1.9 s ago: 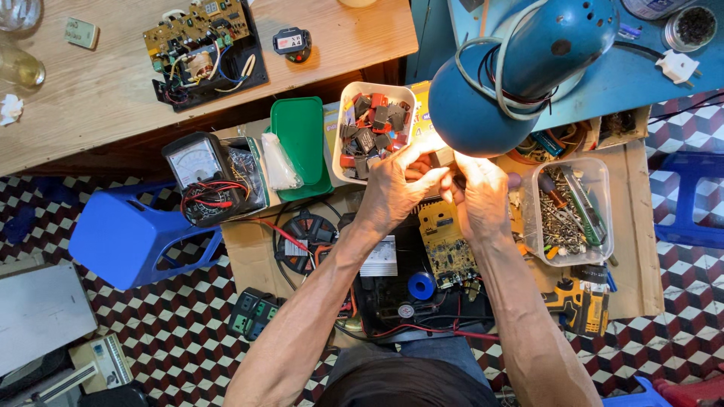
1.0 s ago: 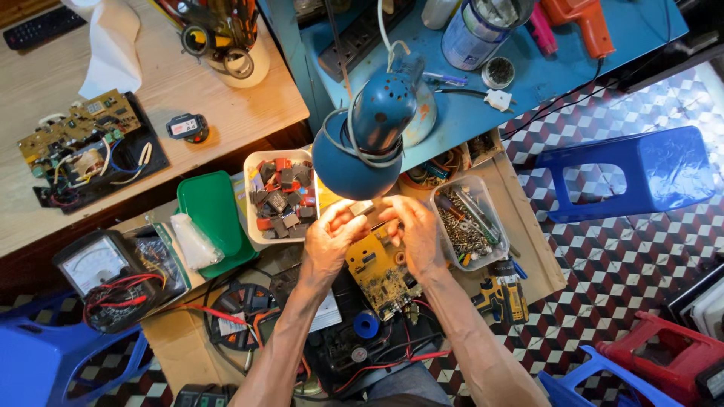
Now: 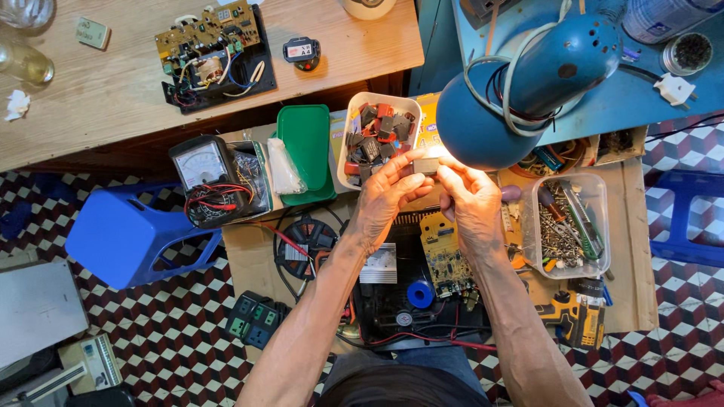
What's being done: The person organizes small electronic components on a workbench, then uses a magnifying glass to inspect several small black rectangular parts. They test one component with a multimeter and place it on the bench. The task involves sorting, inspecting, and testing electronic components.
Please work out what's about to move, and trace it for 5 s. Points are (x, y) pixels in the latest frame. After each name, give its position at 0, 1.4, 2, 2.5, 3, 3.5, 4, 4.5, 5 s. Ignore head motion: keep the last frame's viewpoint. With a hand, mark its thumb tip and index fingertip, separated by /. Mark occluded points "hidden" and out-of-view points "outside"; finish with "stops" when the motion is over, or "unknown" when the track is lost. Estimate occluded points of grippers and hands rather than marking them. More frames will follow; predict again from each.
magnifying glass with clip stand: hidden outside outside outside outside (654, 252) (581, 240) (513, 236) (499, 243)
small black rectangular capacitor: (427, 166) (475, 188) hidden hidden (459, 202) (462, 190) (467, 185) (477, 192) (471, 196)
right hand: (444, 170)/(439, 162) outside outside outside outside (598, 272)/(602, 272) (548, 260)/(554, 249) (504, 254)/(507, 243) (490, 255)/(498, 238)

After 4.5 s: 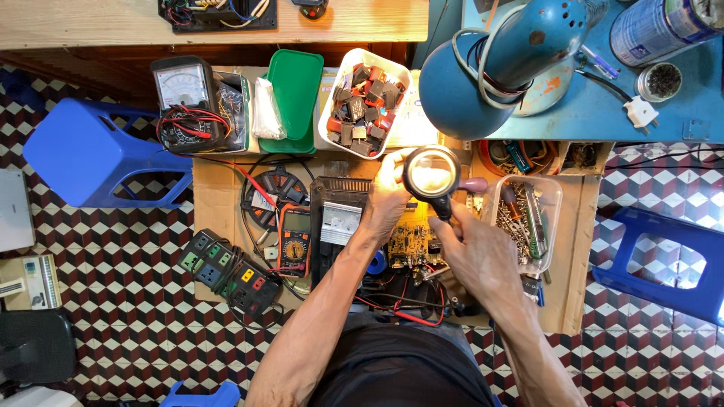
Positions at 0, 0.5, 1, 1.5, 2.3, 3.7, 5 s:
magnifying glass with clip stand: (432, 176) (419, 179) (420, 179) (419, 180) (414, 183) (512, 194) (567, 206)
small black rectangular capacitor: (430, 167) (421, 168) (424, 169) hidden hidden (446, 156) (428, 164)
left hand: (423, 175)/(415, 155) (426, 181)/(418, 161) (420, 181)/(415, 160) (425, 182)/(413, 158) (422, 176)/(416, 154) (442, 163)/(439, 146) (419, 171)/(415, 161)
right hand: (437, 222)/(443, 217) (425, 220)/(437, 210) (427, 221)/(436, 209) (430, 224)/(438, 219) (427, 226)/(437, 225) (482, 235)/(484, 226) (509, 233)/(500, 226)

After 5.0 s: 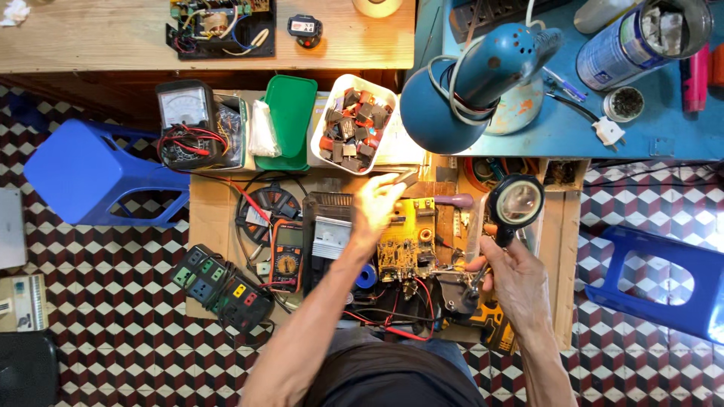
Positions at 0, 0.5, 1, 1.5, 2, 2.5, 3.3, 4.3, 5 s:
magnifying glass with clip stand: (516, 206) (551, 222) (545, 226) (569, 204) (495, 190) (418, 176) stops
small black rectangular capacitor: (407, 177) (464, 141) (459, 144) hidden hidden hidden hidden hidden hidden
small black rectangular capacitor: hidden hidden hidden (407, 194) (409, 164) (416, 175) stops
left hand: (401, 186)/(397, 176) (446, 159)/(437, 153) (487, 302)/(489, 261) (412, 210)/(410, 191) (400, 172)/(407, 155) (407, 173)/(413, 155) (407, 174)/(413, 157) (408, 178)/(411, 162) (408, 177)/(411, 162)
right hand: (484, 240)/(477, 234) (506, 249)/(501, 237) (494, 236)/(473, 242) (509, 230)/(496, 223) (467, 228)/(460, 237) (406, 217)/(416, 214) (399, 218)/(411, 214) (403, 216)/(415, 220) (403, 215)/(416, 219)

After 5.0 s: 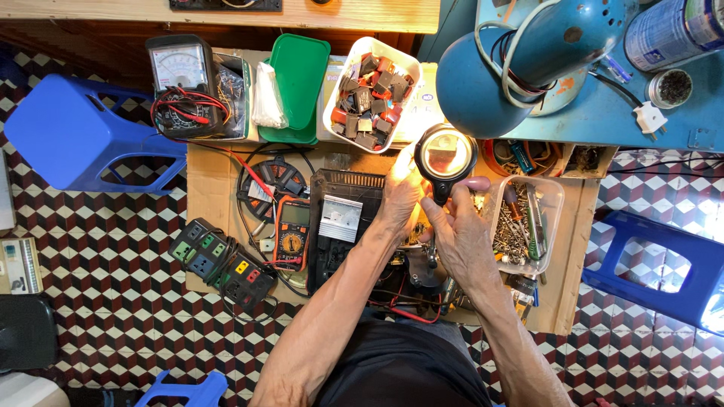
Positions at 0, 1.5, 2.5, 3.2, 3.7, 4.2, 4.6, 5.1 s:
magnifying glass with clip stand: (446, 157) (443, 159) (443, 158) (440, 159) (436, 161) (506, 200) (595, 203) (600, 209)
small black rectangular capacitor: (443, 156) (442, 157) (444, 160) (446, 164) (444, 160) (418, 152) stops
left hand: (431, 156)/(433, 139) (431, 155)/(440, 135) (427, 160)/(431, 147) (430, 166)/(433, 146) (430, 163)/(434, 148) (413, 162)/(410, 143) (411, 165)/(407, 142) (413, 168)/(409, 149)
right hand: (426, 200)/(438, 204) (423, 205)/(434, 203) (423, 203)/(432, 201) (422, 206)/(434, 206) (418, 206)/(429, 204) (477, 241)/(480, 230) (545, 235)/(547, 229) (545, 235)/(544, 221)

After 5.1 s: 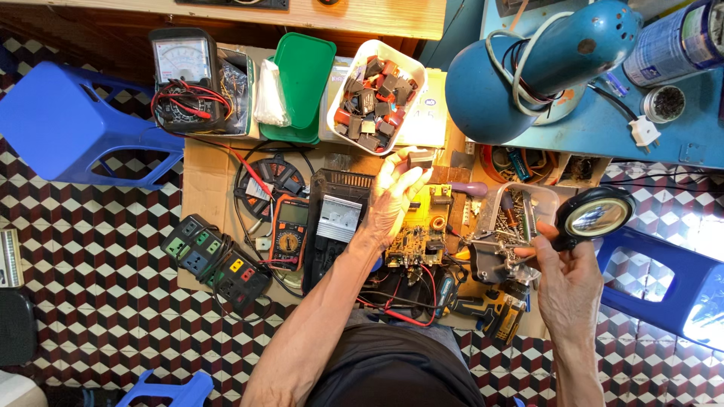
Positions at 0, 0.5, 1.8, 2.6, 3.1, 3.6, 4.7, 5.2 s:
magnifying glass with clip stand: (594, 216) (594, 225) (595, 230) outside hidden hidden (702, 108) (702, 108)
blue desk lamp: (536, 72) (536, 72) (536, 72) (536, 72) (536, 72) (536, 72) (547, 38) outside
small black rectangular capacitor: (421, 158) (424, 162) (432, 162) (422, 182) (427, 188) hidden (532, 114) (539, 102)
left hand: (416, 171)/(412, 153) (419, 177)/(415, 156) (423, 166)/(422, 146) (412, 168)/(422, 173) (415, 184)/(421, 177) (326, 137)/(332, 135) (579, 73)/outside (583, 8)/outside
right hand: (542, 239)/(541, 227) (542, 237)/(543, 222) (540, 239)/(540, 226) outside unknown

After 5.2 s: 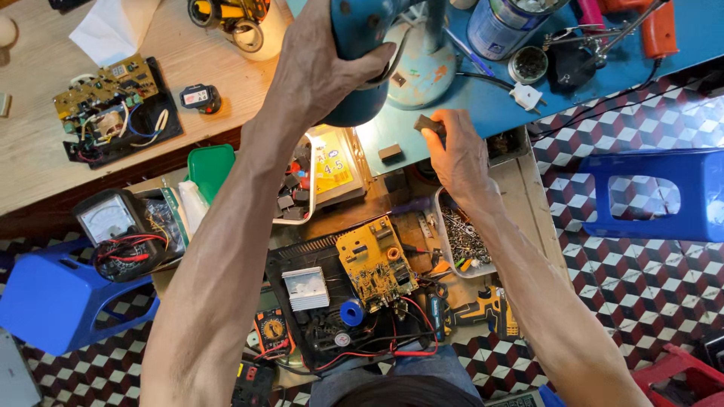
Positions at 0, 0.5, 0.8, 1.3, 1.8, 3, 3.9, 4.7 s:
blue desk lamp: (368, 45) (347, 65) (332, 79) stops
small black rectangular capacitor: hidden hidden hidden (265, 191) (278, 183) (338, 199) (343, 198) (345, 201)
right hand: (426, 129)/(437, 116) (434, 139)/(446, 109) (405, 159)/(406, 137) (397, 177)/(411, 151) (369, 277)/(381, 250) (358, 200)/(346, 192) (358, 184)/(359, 172) (358, 182)/(359, 174)

